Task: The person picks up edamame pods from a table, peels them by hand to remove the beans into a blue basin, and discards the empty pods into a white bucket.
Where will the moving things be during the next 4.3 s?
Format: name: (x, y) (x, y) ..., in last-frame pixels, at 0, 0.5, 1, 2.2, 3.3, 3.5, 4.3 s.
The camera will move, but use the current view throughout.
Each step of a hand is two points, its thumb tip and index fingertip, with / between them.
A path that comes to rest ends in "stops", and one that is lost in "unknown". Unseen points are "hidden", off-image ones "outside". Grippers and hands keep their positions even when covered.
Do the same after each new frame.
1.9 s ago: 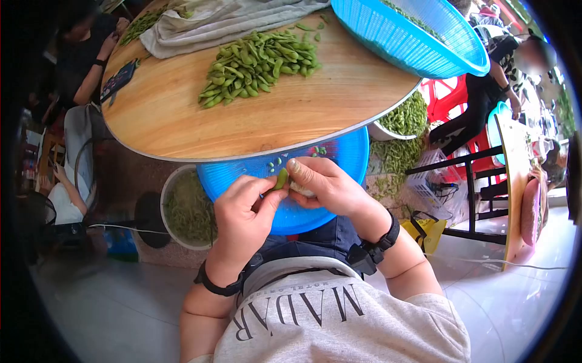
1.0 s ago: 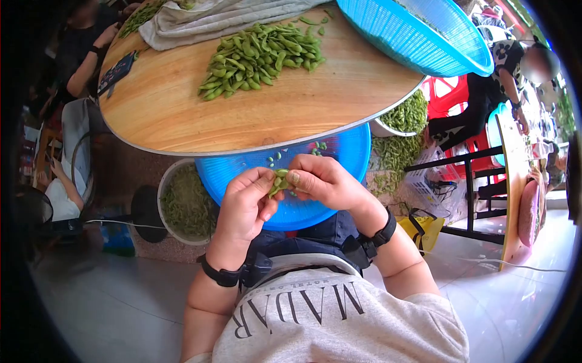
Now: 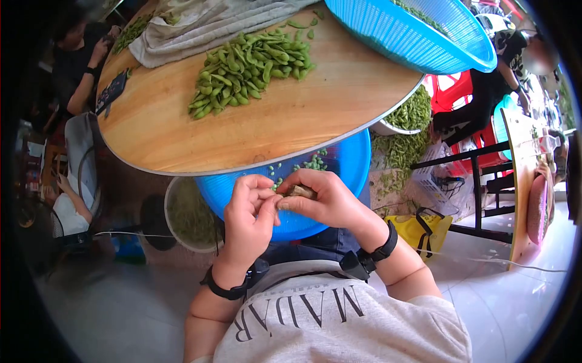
green edamame pod: hidden hidden hidden hidden (277, 194) (279, 195) (295, 201)
left hand: (275, 197)/(268, 183) (274, 203)/(267, 188) (183, 215)/(181, 213) (268, 129)/(265, 120) (276, 200)/(275, 190) (277, 203)/(275, 191) (288, 198)/(291, 206)
right hand: (283, 204)/(285, 192) (287, 203)/(285, 193) (283, 63)/(288, 52) (282, 128)/(278, 121) (290, 176)/(289, 199) (291, 179)/(291, 203) (300, 212)/(310, 204)

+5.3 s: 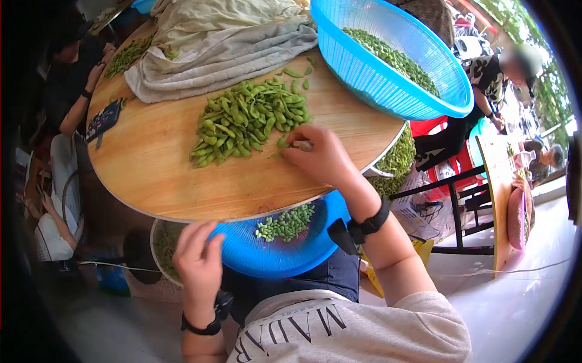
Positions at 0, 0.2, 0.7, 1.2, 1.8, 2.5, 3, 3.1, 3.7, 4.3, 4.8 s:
green edamame pod: (284, 148) (269, 198) (286, 229) (283, 238) (283, 237) (279, 232) (280, 236) (284, 238) (195, 237) (162, 242) (169, 253)
left hand: (218, 237)/(212, 224) (268, 211)/(264, 193) (286, 240)/(283, 231) (284, 247)/(282, 242) (281, 242)/(286, 241) (272, 234)/(277, 235) (277, 239)/(272, 229) (283, 241)/(275, 231) (186, 238)/(189, 231) (158, 248)/(156, 241) (162, 256)/(161, 251)
right hand: (286, 152)/(292, 141) (274, 197)/(279, 193) (295, 220)/(290, 238) (290, 234)/(292, 247) (289, 236)/(291, 247) (293, 231)/(292, 225) (291, 247)/(292, 233) (297, 252)/(295, 239) (379, 133)/(381, 110) (341, 108)/(338, 87) (287, 84)/(292, 79)

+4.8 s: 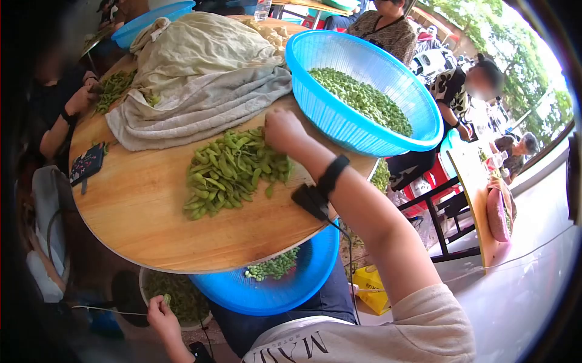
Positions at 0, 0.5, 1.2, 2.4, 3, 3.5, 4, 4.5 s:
green edamame pod: hidden hidden hidden (290, 272) (291, 281) (291, 279) (291, 284) (279, 292)
left hand: (161, 304)/(160, 299) (153, 302)/(152, 295) (256, 285)/(257, 278) (290, 279)/(286, 268) (291, 288)/(290, 284) (288, 282)/(287, 280) (288, 292)/(287, 286) (271, 292)/(280, 291)
right hand: (267, 131)/(271, 125) (289, 160)/(291, 152) (282, 165)/(283, 156) (303, 258)/(296, 276) (293, 276)/(293, 286) (298, 274)/(296, 277) (292, 275)/(296, 285) (280, 288)/(285, 294)

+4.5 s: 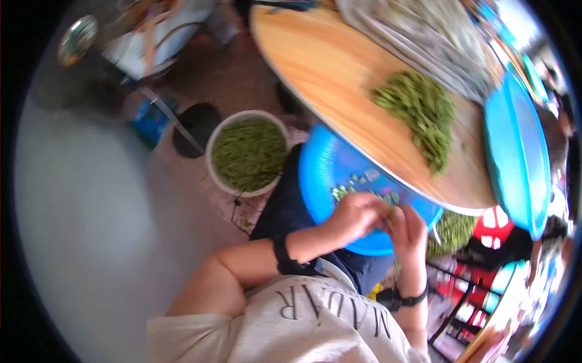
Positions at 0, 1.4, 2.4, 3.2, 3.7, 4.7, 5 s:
green edamame pod: (387, 214) (407, 251) (396, 236) (393, 208) (303, 157) hidden hidden
left hand: (384, 207)/(388, 214) (408, 240)/(403, 245) (400, 233)/(400, 229) (391, 212)/(393, 207) (298, 150)/(303, 142) (451, 197)/(447, 199) (429, 219)/(430, 215)
right hand: (394, 211)/(388, 220) (411, 261)/(406, 261) (406, 246)/(407, 245) (392, 224)/(398, 219) (394, 215)/(399, 211) (455, 213)/(454, 208) (448, 236)/(446, 227)

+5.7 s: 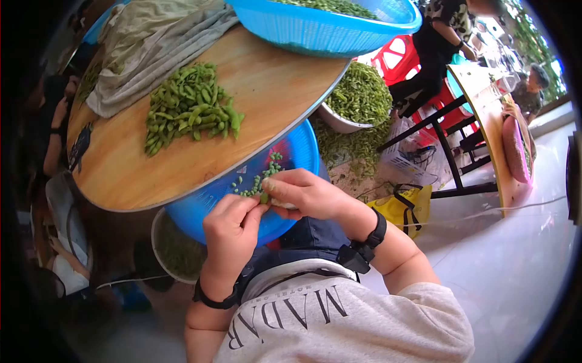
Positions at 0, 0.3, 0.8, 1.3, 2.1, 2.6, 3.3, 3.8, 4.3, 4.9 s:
green edamame pod: (265, 195) (261, 200) (276, 201) (261, 213) hidden hidden hidden hidden hidden hidden
green edamame pod: hidden hidden hidden hidden hidden (205, 182) (230, 218) (225, 213) (234, 208) (228, 208)
left hand: (258, 203)/(256, 198) (256, 209)/(256, 204) (264, 202)/(265, 202) (254, 210)/(256, 212) (167, 226)/(166, 228) (202, 214)/(183, 192) (238, 228)/(229, 217) (215, 214)/(230, 218) (225, 213)/(233, 211) (235, 212)/(237, 217)
right hand: (265, 180)/(269, 206) (263, 192)/(266, 206) (282, 210)/(294, 204) (266, 213)/(268, 208) (235, 131)/(235, 114) (219, 174)/(223, 177) (229, 204)/(240, 223) (228, 212)/(241, 220) (239, 199)/(246, 212) (234, 213)/(235, 201)

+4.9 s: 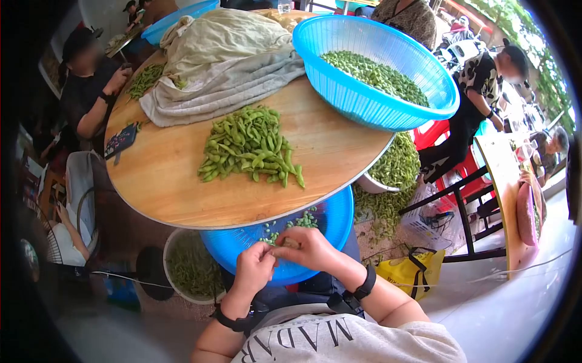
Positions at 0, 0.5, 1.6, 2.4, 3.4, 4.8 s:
green edamame pod: (271, 247) (272, 254) (194, 245) hidden hidden hidden
green edamame pod: hidden hidden hidden (287, 198) (277, 240) (280, 238)
left hand: (276, 251)/(277, 256) (269, 257)/(269, 245) (190, 254)/(190, 245) (288, 219)/(284, 202) (273, 248)/(272, 240) (278, 250)/(274, 244)
right hand: (278, 253)/(280, 242) (280, 253)/(279, 242) (298, 179)/(304, 172) (289, 211)/(293, 207) (282, 227)/(286, 244) (287, 232)/(285, 247)

